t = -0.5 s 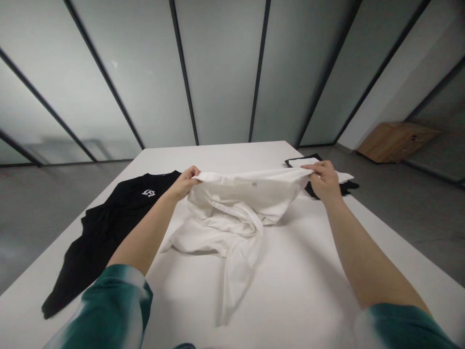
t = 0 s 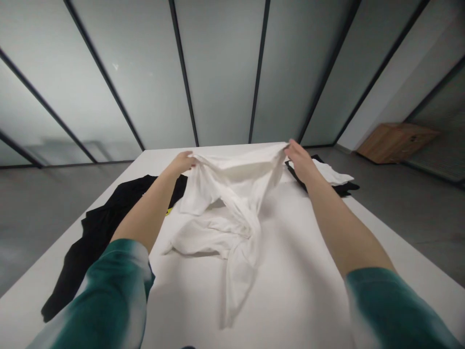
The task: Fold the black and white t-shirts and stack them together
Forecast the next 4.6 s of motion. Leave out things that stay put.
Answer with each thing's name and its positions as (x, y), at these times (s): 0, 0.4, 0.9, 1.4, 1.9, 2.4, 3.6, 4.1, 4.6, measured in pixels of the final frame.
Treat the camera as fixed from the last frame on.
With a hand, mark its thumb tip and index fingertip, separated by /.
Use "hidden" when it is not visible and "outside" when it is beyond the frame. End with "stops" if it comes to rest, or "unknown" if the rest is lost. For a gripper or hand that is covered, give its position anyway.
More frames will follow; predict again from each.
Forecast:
white t-shirt: (229, 206) (230, 203) (235, 203) (229, 192) (232, 192) (233, 188) (231, 216) stops
left hand: (197, 162)/(197, 158) (226, 196)/(221, 198) (234, 201)/(234, 207) (200, 182)/(199, 184) (214, 209)/(207, 206) (213, 199)/(219, 196) (206, 196)/(198, 197) (198, 197)/(195, 200) (198, 198)/(195, 200)
right hand: (282, 154)/(280, 148) (258, 192)/(257, 192) (244, 203)/(245, 204) (265, 183)/(263, 183) (257, 201)/(265, 205) (271, 187)/(273, 183) (258, 194)/(253, 195) (267, 182)/(268, 182) (280, 158)/(282, 152)

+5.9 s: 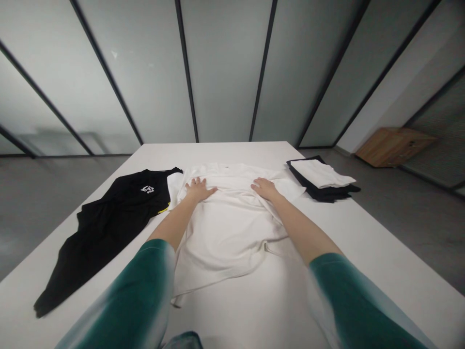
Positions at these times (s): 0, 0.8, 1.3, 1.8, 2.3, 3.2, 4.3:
left hand: (216, 188)/(205, 180) (216, 210)/(219, 211) (212, 201)/(210, 193) (210, 201)/(207, 191) stops
right hand: (252, 185)/(253, 182) (249, 215)/(246, 210) (265, 187)/(265, 184) (283, 188)/(282, 183) (291, 189)/(294, 185) (291, 185)/(296, 180) (258, 160)/(257, 156)

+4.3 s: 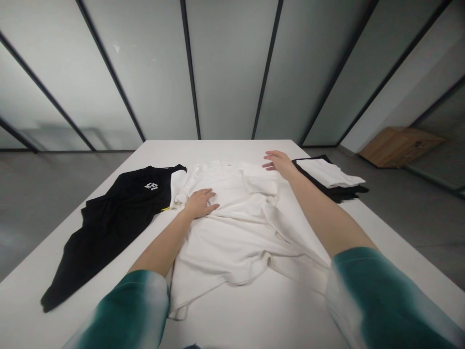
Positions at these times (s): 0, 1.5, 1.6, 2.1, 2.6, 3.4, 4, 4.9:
right hand: (264, 158)/(263, 154) (271, 188)/(272, 181) (264, 192)/(269, 183) (271, 190)/(273, 183) (282, 190)/(280, 188) (282, 191)/(279, 190) (282, 191)/(279, 189) (279, 190)/(277, 186)

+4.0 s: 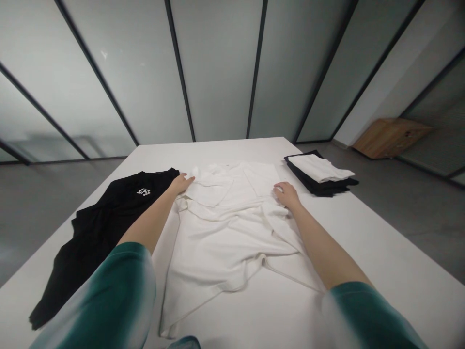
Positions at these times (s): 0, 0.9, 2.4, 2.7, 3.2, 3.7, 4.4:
white t-shirt: (230, 217) (230, 217) (230, 216) (231, 215) (231, 215) (233, 214) (231, 208)
left hand: (193, 178)/(187, 175) (185, 181)/(184, 181) (208, 190)/(200, 182) (209, 192)/(200, 183) (208, 193)/(202, 190) (217, 193)/(208, 184) (220, 192)/(210, 183)
right hand: (275, 189)/(273, 187) (272, 188)/(270, 184) (257, 196)/(260, 188) (257, 197)/(259, 188) (256, 195)/(259, 188) (253, 186)/(256, 179) (240, 188)/(248, 179)

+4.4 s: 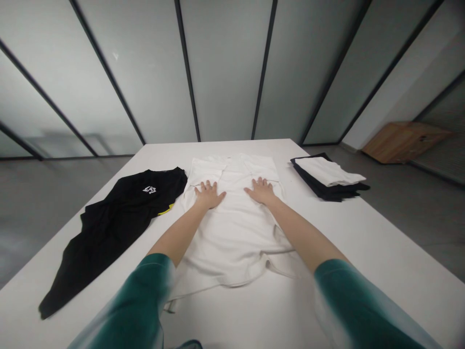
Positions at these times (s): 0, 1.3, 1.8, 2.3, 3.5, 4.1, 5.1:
white t-shirt: (235, 208) (236, 208) (237, 213) (238, 220) (234, 184) (239, 217) (239, 214)
left hand: (225, 192)/(214, 183) (192, 235)/(187, 233) (173, 243)/(176, 225) (153, 260)/(153, 257) (178, 202)/(177, 204) (181, 199)/(178, 193) (175, 176)/(176, 177)
right hand: (245, 189)/(253, 180) (288, 237)/(294, 237) (321, 241)/(313, 232) (341, 261)/(335, 262) (292, 203)/(286, 198) (308, 202)/(306, 200) (304, 178)/(297, 176)

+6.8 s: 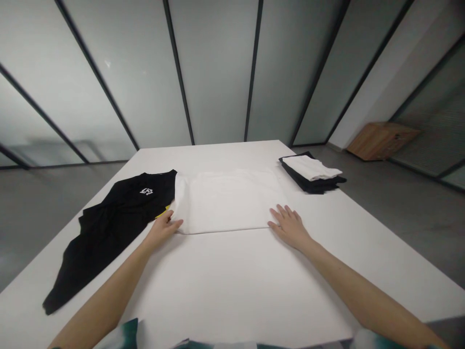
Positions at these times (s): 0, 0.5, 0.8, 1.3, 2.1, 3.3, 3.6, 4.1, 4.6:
white t-shirt: (230, 201) (230, 200) (230, 200) (231, 201) (236, 203) (236, 181) (233, 147) (231, 193) (231, 194)
right hand: (269, 223)/(270, 211) (272, 221)/(273, 212) (269, 226)/(261, 216) (277, 214)/(268, 214) (262, 218)/(268, 221) (289, 142)/(295, 139) (287, 124)/(290, 124) (277, 195)/(276, 195) (260, 203)/(257, 199)

